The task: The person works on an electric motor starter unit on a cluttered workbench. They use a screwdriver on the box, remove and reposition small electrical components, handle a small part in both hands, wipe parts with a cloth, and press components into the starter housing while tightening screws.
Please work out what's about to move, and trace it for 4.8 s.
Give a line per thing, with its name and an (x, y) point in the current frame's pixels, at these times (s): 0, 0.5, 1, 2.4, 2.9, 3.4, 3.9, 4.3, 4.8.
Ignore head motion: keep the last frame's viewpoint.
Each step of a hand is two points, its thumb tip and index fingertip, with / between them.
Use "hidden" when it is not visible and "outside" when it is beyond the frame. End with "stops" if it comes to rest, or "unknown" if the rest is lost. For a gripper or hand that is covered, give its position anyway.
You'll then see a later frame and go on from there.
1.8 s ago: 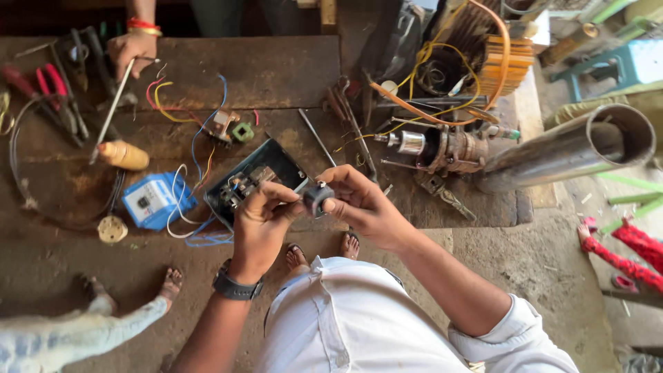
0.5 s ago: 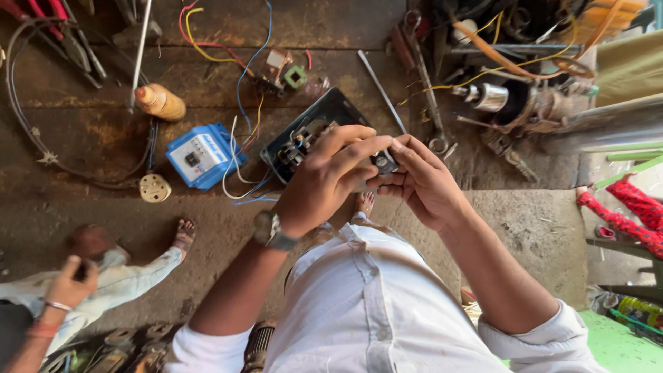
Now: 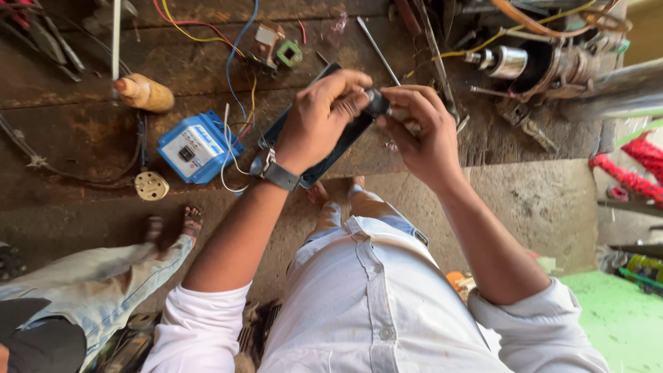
small black coil: (374, 103) (337, 113) (335, 114) (332, 115) (330, 115) (330, 115) (330, 118) (326, 129) (324, 132)
black starter housing: (311, 130) (311, 130) (329, 123) (322, 125) (322, 129) (321, 129) (320, 131) (314, 143) (309, 141)
left hand: (366, 95)/(364, 80) (319, 108)/(325, 95) (318, 113)/(327, 98) (324, 129)/(317, 118) (327, 126)/(320, 115) (329, 126)/(317, 114) (329, 127)/(314, 116) (324, 129)/(328, 112) (321, 130)/(330, 118)
right hand: (386, 119)/(385, 95) (342, 126)/(349, 110) (335, 122)/(341, 105) (335, 125)/(336, 105) (332, 122)/(330, 101) (331, 124)/(330, 102) (332, 126)/(333, 106) (325, 148)/(323, 115) (324, 150)/(326, 114)

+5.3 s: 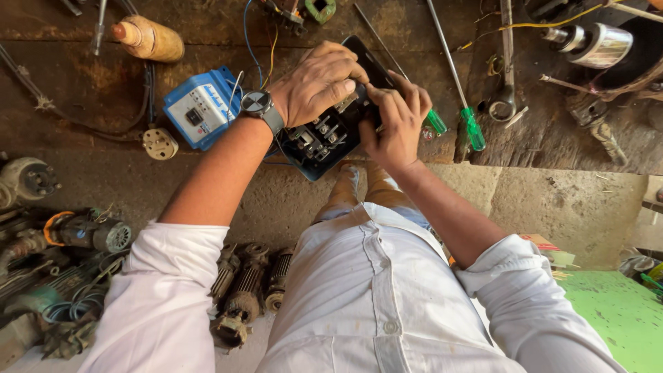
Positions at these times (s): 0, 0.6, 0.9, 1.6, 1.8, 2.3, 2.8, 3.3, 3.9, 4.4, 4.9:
small black coil: (359, 91) (360, 67) (352, 63) (344, 55) (345, 53) (344, 41) (342, 33) (343, 41) (359, 64) (359, 64) (381, 92)
black starter housing: (334, 112) (342, 100) (346, 97) (344, 100) (345, 98) (347, 103) (346, 104) (346, 104) (342, 93) (359, 98) (355, 95)
left hand: (358, 82)/(367, 75) (355, 49)/(365, 44) (346, 51)/(361, 41) (352, 57)/(358, 44) (352, 58)/(358, 47) (352, 61)/(354, 51) (352, 65)/(352, 60) (354, 66)/(355, 58) (354, 148)/(330, 56) (350, 46)/(355, 40) (380, 124)/(325, 36)
right hand: (359, 113)/(363, 77) (375, 77)/(360, 45) (360, 77)/(364, 38) (356, 80)/(361, 36) (357, 81)/(359, 35) (358, 84)/(359, 42) (360, 86)/(363, 54) (362, 77)/(365, 53) (351, 94)/(367, 33) (383, 98)/(393, 68) (385, 98)/(376, 50)

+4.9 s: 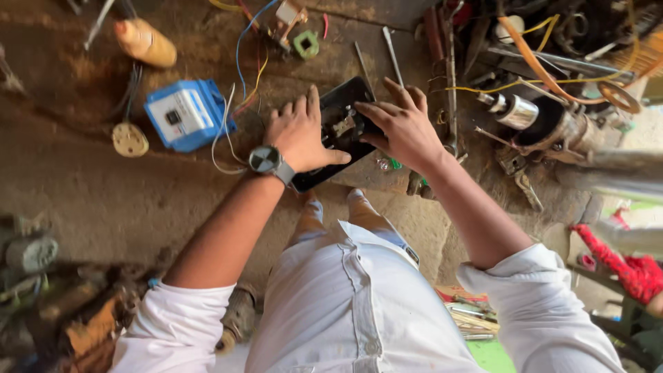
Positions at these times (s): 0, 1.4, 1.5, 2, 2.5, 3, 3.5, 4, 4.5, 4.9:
small black coil: (355, 120) (342, 125) (341, 126) (342, 126) (348, 120) (348, 120) (360, 121) (364, 131) (363, 119) (362, 107)
black starter housing: (329, 133) (310, 146) (310, 146) (312, 145) (316, 139) (325, 135) (337, 140) (347, 160) (373, 178) (356, 154)
left hand: (349, 162)/(309, 80) (338, 187)/(310, 97) (339, 189)/(310, 99) (342, 185)/(316, 92) (349, 177)/(320, 95) (340, 130)/(332, 112) (334, 110)/(335, 93) (339, 127)/(344, 118) (379, 152)/(394, 134) (363, 125)/(380, 112)
right hand: (356, 139)/(351, 97) (341, 152)/(329, 115) (339, 154)/(331, 115) (341, 152)/(335, 114) (362, 146)/(359, 112) (369, 147)/(371, 122) (368, 151)/(374, 120) (385, 166)/(387, 144) (414, 179)/(417, 171) (401, 146)/(397, 137)

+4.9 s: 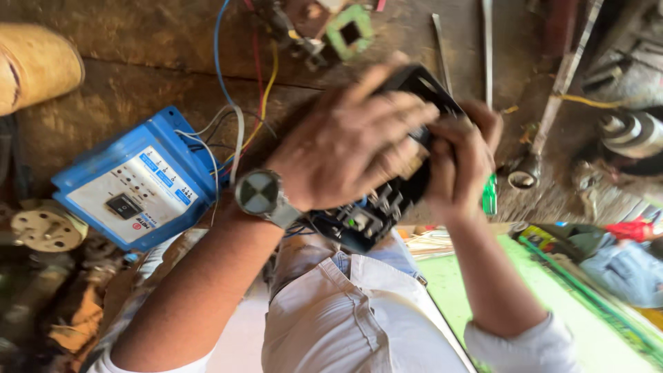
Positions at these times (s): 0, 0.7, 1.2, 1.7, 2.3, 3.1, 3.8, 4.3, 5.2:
small black coil: (423, 137) (446, 115) (429, 109) (428, 110) (423, 107) (418, 108) (411, 96) (417, 104) (414, 107)
black starter housing: (383, 166) (378, 132) (366, 129) (369, 129) (367, 128) (363, 129) (364, 115) (369, 121) (372, 126)
left hand: (412, 151)/(426, 108) (394, 104)/(410, 69) (378, 99)/(385, 75) (385, 103)/(388, 78) (380, 101)/(383, 79) (384, 100)/(377, 79) (368, 96)/(373, 47) (371, 109)/(382, 48) (379, 123)/(383, 73)
right hand: (441, 145)/(436, 130) (411, 138)/(418, 81) (380, 138)/(403, 75) (377, 142)/(402, 79) (373, 140)/(397, 81) (371, 139)/(393, 79) (375, 111)/(393, 60) (384, 122)/(399, 69) (380, 133)/(399, 82)

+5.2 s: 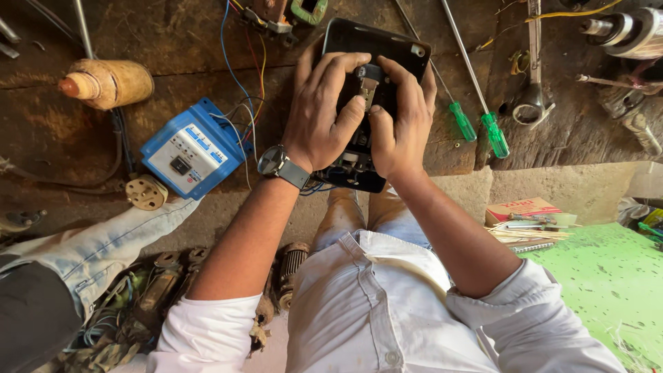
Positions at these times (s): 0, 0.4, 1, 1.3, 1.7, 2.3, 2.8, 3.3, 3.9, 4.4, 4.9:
small black coil: (370, 73) (369, 74) (369, 73) (368, 74) (365, 76) (364, 77) (364, 77) (358, 71) (359, 79) stops
black starter housing: (365, 106) (364, 107) (365, 104) (364, 105) (363, 107) (361, 109) (360, 110) (349, 103) (350, 108) stops
left hand: (364, 99)/(363, 56) (362, 102)/(360, 60) (364, 101)/(361, 55) (370, 100)/(364, 53) (365, 102)/(358, 64) (363, 104)/(356, 62) (357, 97)/(357, 63) (344, 90)/(352, 47) (345, 101)/(348, 60) (349, 101)/(348, 62) (353, 101)/(350, 70)
right hand: (376, 111)/(385, 62) (376, 113)/(382, 64) (375, 110)/(384, 62) (379, 105)/(385, 64) (377, 108)/(379, 66) (376, 107)/(378, 68) (373, 107)/(376, 68) (375, 90)/(367, 45) (369, 102)/(368, 61) (372, 102)/(368, 68) (374, 98)/(370, 73)

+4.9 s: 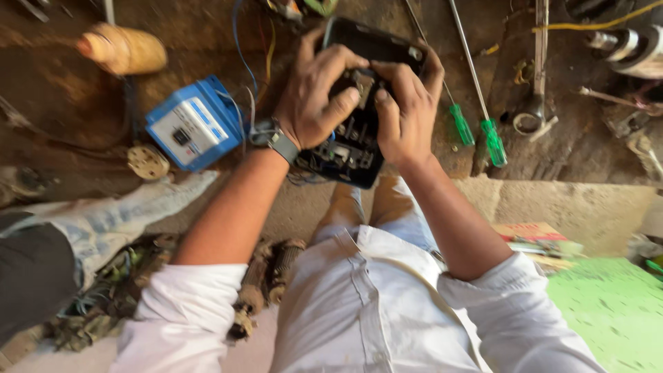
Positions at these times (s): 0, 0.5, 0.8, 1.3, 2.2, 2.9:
black starter housing: (357, 104) (357, 103) (357, 102) (356, 101) (352, 89) (338, 99)
thin green-handled screwdriver: (441, 75) (441, 75) (441, 75) (441, 75) (447, 67) (508, 109)
left hand: (357, 94)/(359, 65) (356, 93)/(358, 69) (356, 95)/(358, 76) (342, 103)/(355, 64) (324, 46)/(306, 22) (340, 49)/(341, 39)
right hand: (380, 94)/(378, 71) (382, 91)/(379, 77) (384, 89)/(374, 79) (378, 113)/(377, 73) (445, 108)/(450, 81) (493, 116)/(497, 106)

